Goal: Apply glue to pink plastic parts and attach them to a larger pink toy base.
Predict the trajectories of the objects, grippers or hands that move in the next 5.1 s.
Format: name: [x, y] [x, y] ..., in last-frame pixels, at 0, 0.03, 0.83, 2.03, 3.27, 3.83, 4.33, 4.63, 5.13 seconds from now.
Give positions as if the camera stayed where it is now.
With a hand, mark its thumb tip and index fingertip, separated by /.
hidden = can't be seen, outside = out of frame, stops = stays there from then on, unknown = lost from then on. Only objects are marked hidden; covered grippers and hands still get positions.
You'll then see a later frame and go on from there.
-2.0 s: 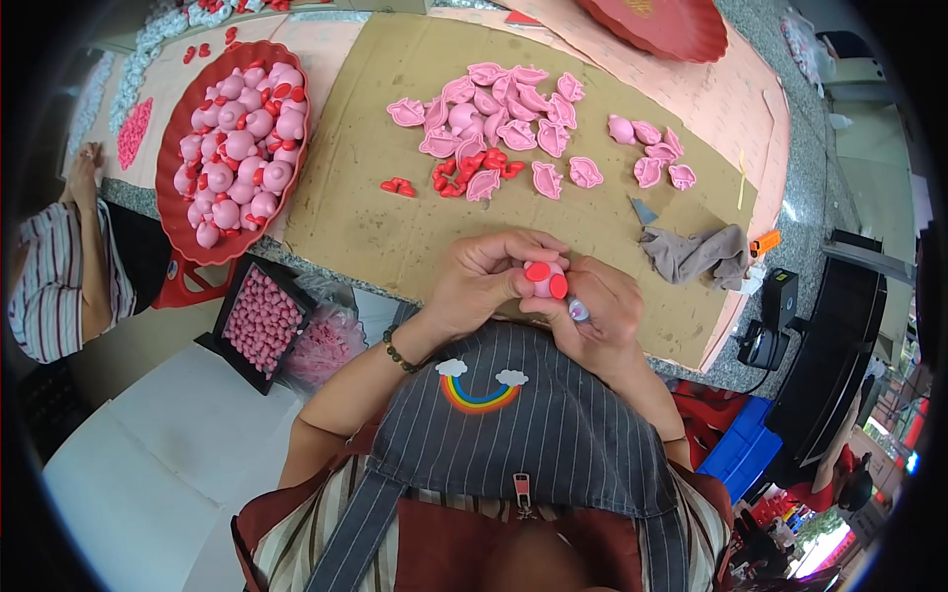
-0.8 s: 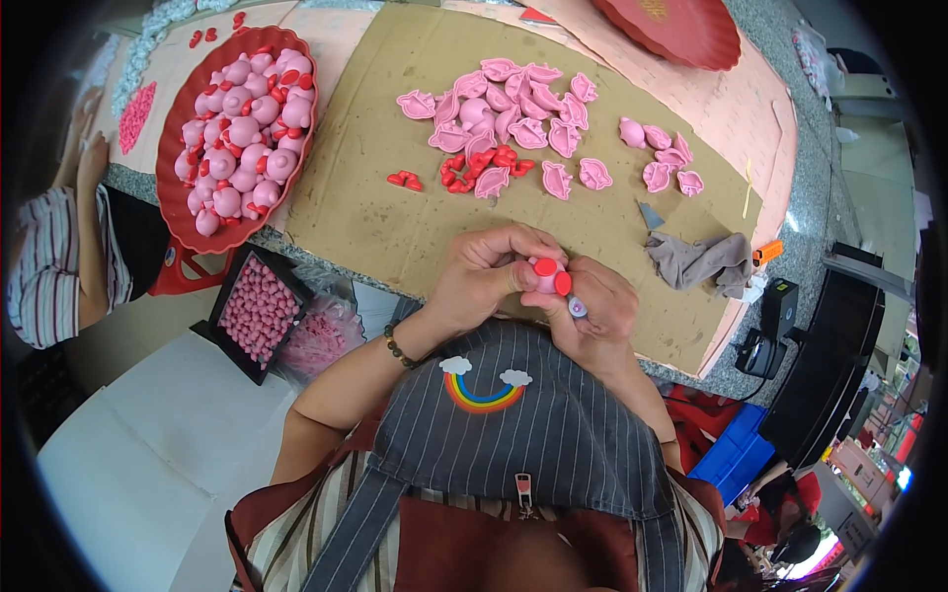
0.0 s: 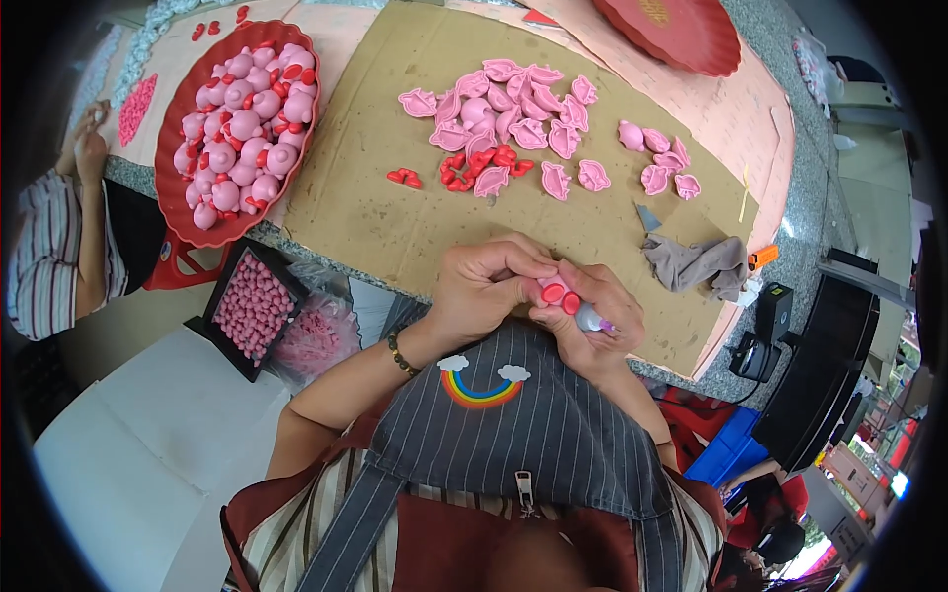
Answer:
round pink toy with red feet: [555, 293] [555, 293] [556, 291] [562, 267] [512, 233] [502, 243] [545, 271] [536, 269] [521, 270]
glue bottle with purple nozzle: [591, 318] [591, 318] [589, 315] [591, 295] [579, 264] [664, 276] [623, 309] [614, 288] [604, 272]
grey cloth rag: [696, 265] [696, 265] [696, 265] [696, 265] [696, 265] [717, 265] [661, 278] [666, 264] [641, 261]
left hand: [545, 289]/[545, 276] [546, 289]/[545, 275] [546, 289]/[547, 273] [550, 277]/[561, 240] [418, 202]/[424, 182] [513, 263]/[513, 236] [548, 285]/[553, 262] [535, 281]/[545, 259] [530, 271]/[531, 252]
right hand: [530, 310]/[561, 265] [530, 310]/[561, 265] [530, 308]/[560, 264] [552, 274]/[574, 245] [536, 247]/[543, 223] [648, 255]/[655, 247] [589, 283]/[594, 270] [581, 263]/[591, 255] [564, 243]/[572, 237]

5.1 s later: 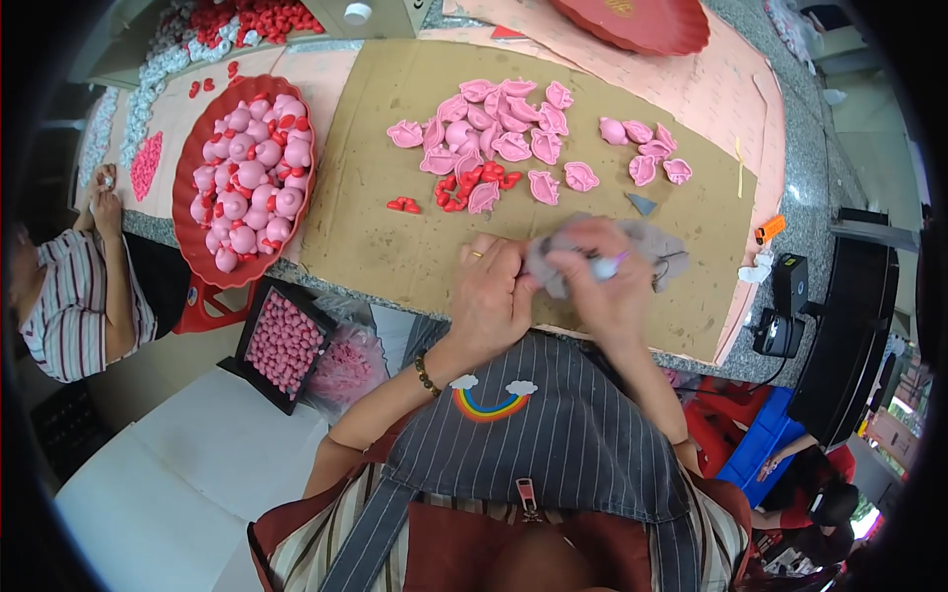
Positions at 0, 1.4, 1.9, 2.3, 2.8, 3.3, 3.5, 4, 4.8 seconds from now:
round pink toy with red feet: [524, 275] [530, 261] [553, 251] [552, 256] [549, 260] [560, 270] stops
glue bottle with purple nozzle: [604, 266] [687, 277] [687, 208] [689, 250] [673, 293] [642, 271] [620, 259] [624, 266] [646, 277]
grey cloth rag: [630, 249] [706, 226] [666, 222] stops
red and grey triangular scraper: [640, 204] [640, 204] hidden hidden hidden [582, 268] [562, 240] [575, 238] [587, 244]
left hand: [534, 275]/[532, 257] [542, 278]/[533, 243] [552, 265]/[553, 236] [553, 266]/[557, 236] [552, 262]/[565, 238] [570, 289]/[576, 254] stops
right hand: [561, 243]/[569, 236] [688, 275]/[687, 260] [689, 209]/[689, 181] [677, 220]/[672, 208] [640, 245]/[643, 232] [588, 262]/[592, 254] [580, 242]/[580, 240] [591, 247]/[591, 247] [599, 249]/[599, 248]

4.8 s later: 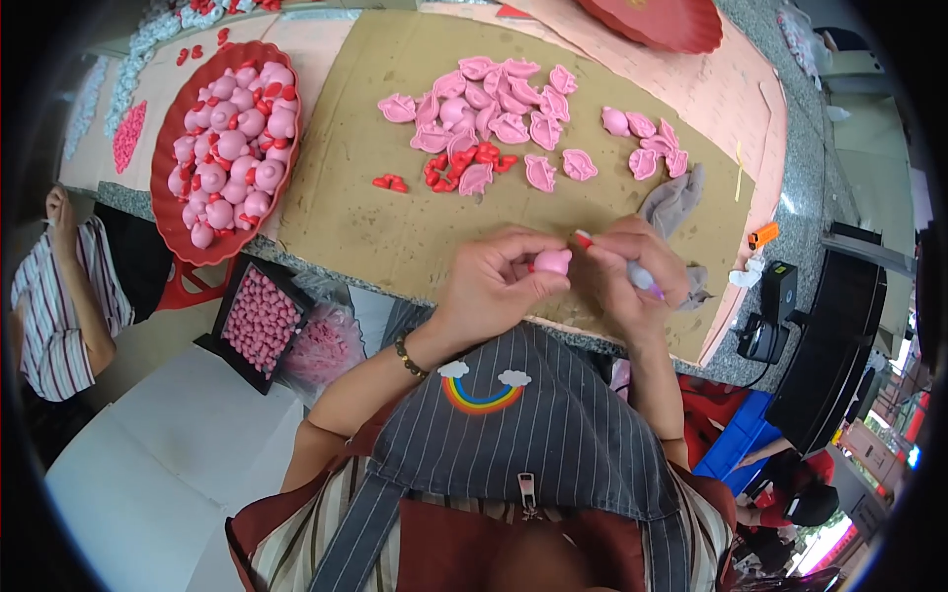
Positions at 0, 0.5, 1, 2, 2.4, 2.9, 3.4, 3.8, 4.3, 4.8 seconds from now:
round pink toy with red feet: [551, 263] [544, 268] [548, 266] [503, 230] [495, 226] [462, 255] hidden hidden hidden hidden
glue bottle with purple nozzle: [640, 277] [618, 284] [635, 287] [667, 256] [663, 255] [675, 252] [542, 242] [403, 248] [569, 267] [590, 271]
red and grey triangular scraper: [582, 238] [559, 255] [575, 253] [635, 217] [632, 215] [650, 214] [655, 221] stops
pink plastic half shell: [397, 108] [397, 108] [397, 108] [397, 108] [397, 108] [397, 108] [397, 108] [397, 108] [418, 179] [515, 253]
red plastic feet piece: [390, 184] [390, 184] [390, 184] [390, 184] [390, 184] [390, 184] [390, 184] [447, 208] [526, 245] [532, 245]
left hand: [556, 279]/[561, 248] [549, 279]/[557, 253] [557, 280]/[560, 249] [520, 246]/[517, 207] [509, 233]/[511, 206] [461, 226]/[465, 231] [214, 146]/[211, 137] [359, 133]/[362, 106] [426, 185]/[423, 173] [521, 269]/[521, 236]
right hand: [593, 244]/[593, 243] [579, 255]/[574, 251] [590, 246]/[586, 244] [646, 224]/[648, 224] [642, 223]/[645, 221] [660, 218]/[664, 211] [523, 214]/[519, 198] [418, 232]/[395, 204] [524, 254]/[520, 228] [542, 251]/[546, 238]

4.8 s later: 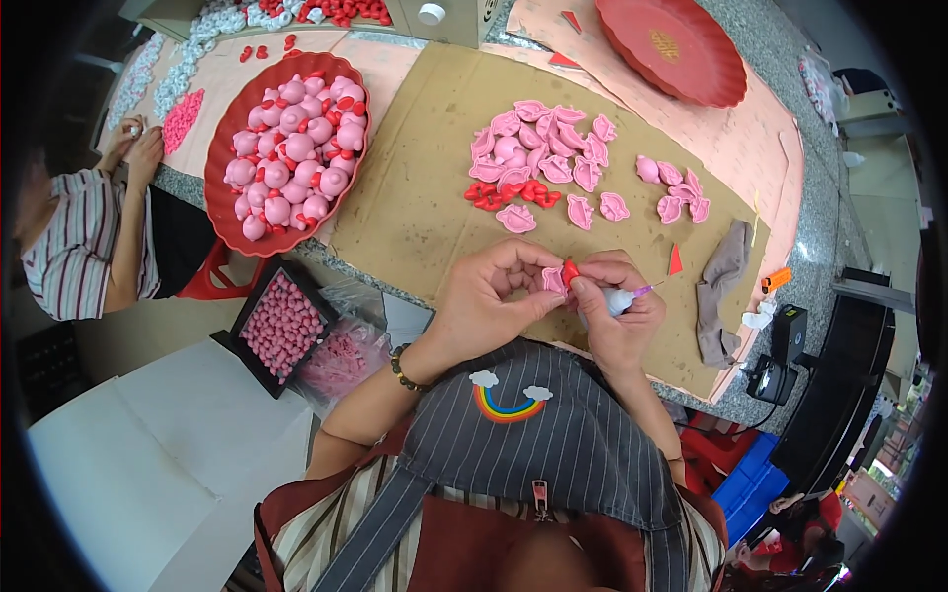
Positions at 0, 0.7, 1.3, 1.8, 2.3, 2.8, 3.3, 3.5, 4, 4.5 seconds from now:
glue bottle with purple nozzle: [618, 300] [609, 315] [620, 304] [623, 310] [621, 332] [655, 284] [647, 299] [653, 313] [646, 329] [643, 326]
pink plastic half shell: [554, 280] [566, 301] [553, 278] [583, 289] [583, 310] [567, 292] stops
red plastic feet piece: [569, 274] [584, 291] [572, 278] [567, 294] [564, 308] [549, 289] [554, 290] stops
left hand: [557, 294]/[560, 265] [565, 311]/[574, 285] [566, 290]/[569, 256] [566, 306]/[575, 276] [566, 317]/[579, 272] [550, 300]/[566, 269] [555, 298]/[571, 268] [557, 300]/[573, 271] stops
right hand: [577, 280]/[581, 269] [583, 296]/[582, 275] [587, 291]/[590, 261] [585, 294]/[585, 279] [586, 314]/[587, 298] [630, 291]/[644, 255] [628, 320]/[640, 282] [630, 328]/[653, 297] [614, 336]/[647, 311] [613, 333]/[643, 313]

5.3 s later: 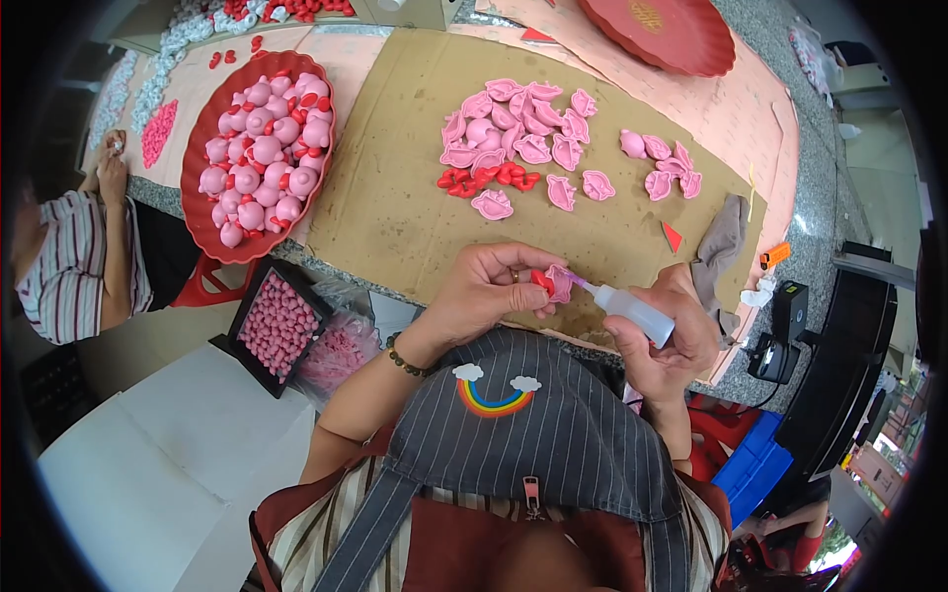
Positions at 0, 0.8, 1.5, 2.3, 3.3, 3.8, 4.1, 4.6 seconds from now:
pink plastic half shell: [558, 283] [555, 275] [549, 261] [551, 259] [548, 257] [554, 265] stops
red plastic feet piece: [542, 283] [539, 278] [535, 268] [535, 267] [533, 264] [537, 267] stops
left hand: [545, 292]/[561, 264] [541, 290]/[557, 256] [535, 277]/[548, 239] [536, 274]/[548, 237] [533, 270]/[548, 235] [536, 275]/[552, 240] [540, 283]/[558, 252] [543, 281]/[559, 252]
right hand: [600, 320]/[637, 293] [608, 315]/[640, 293] [608, 314]/[640, 298] [601, 322]/[634, 301] [612, 316]/[642, 301] [621, 320]/[648, 299] [613, 314]/[639, 294] [618, 312]/[643, 293]

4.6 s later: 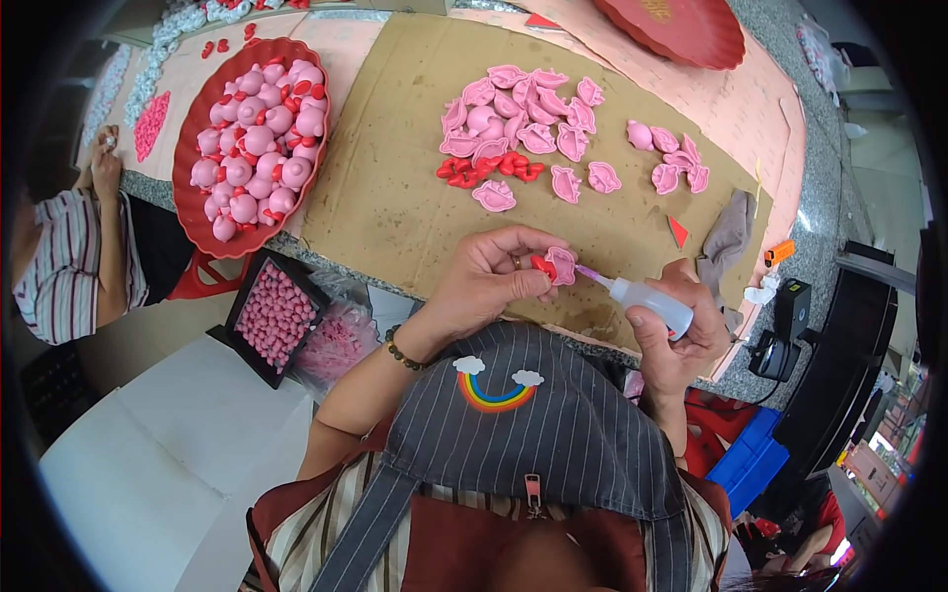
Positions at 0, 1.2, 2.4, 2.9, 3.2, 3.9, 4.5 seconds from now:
glue bottle with purple nozzle: [650, 305] [646, 321] [632, 193] [607, 243] [602, 271] [655, 304] [641, 316]
pink plastic half shell: [560, 265] [560, 263] [517, 249] [522, 229] [550, 257] [574, 260] [583, 271]
red plastic feet piece: [544, 268] [543, 270] [500, 258] [505, 238] [532, 267] [561, 267] [572, 280]
pink plastic half shell: [665, 178] [665, 178] hidden hidden hidden [611, 272] [597, 282]
left hand: [546, 276]/[562, 246] [549, 284]/[559, 242] [500, 263]/[517, 227] [498, 239]/[522, 205] [535, 266]/[554, 234] [558, 271]/[576, 238] [571, 288]/[583, 252]
right hand: [624, 310]/[649, 291] [623, 326]/[644, 307] [641, 197]/[651, 169] [591, 249]/[600, 234] [594, 269]/[597, 250] [608, 288]/[623, 263] [596, 298]/[610, 277]

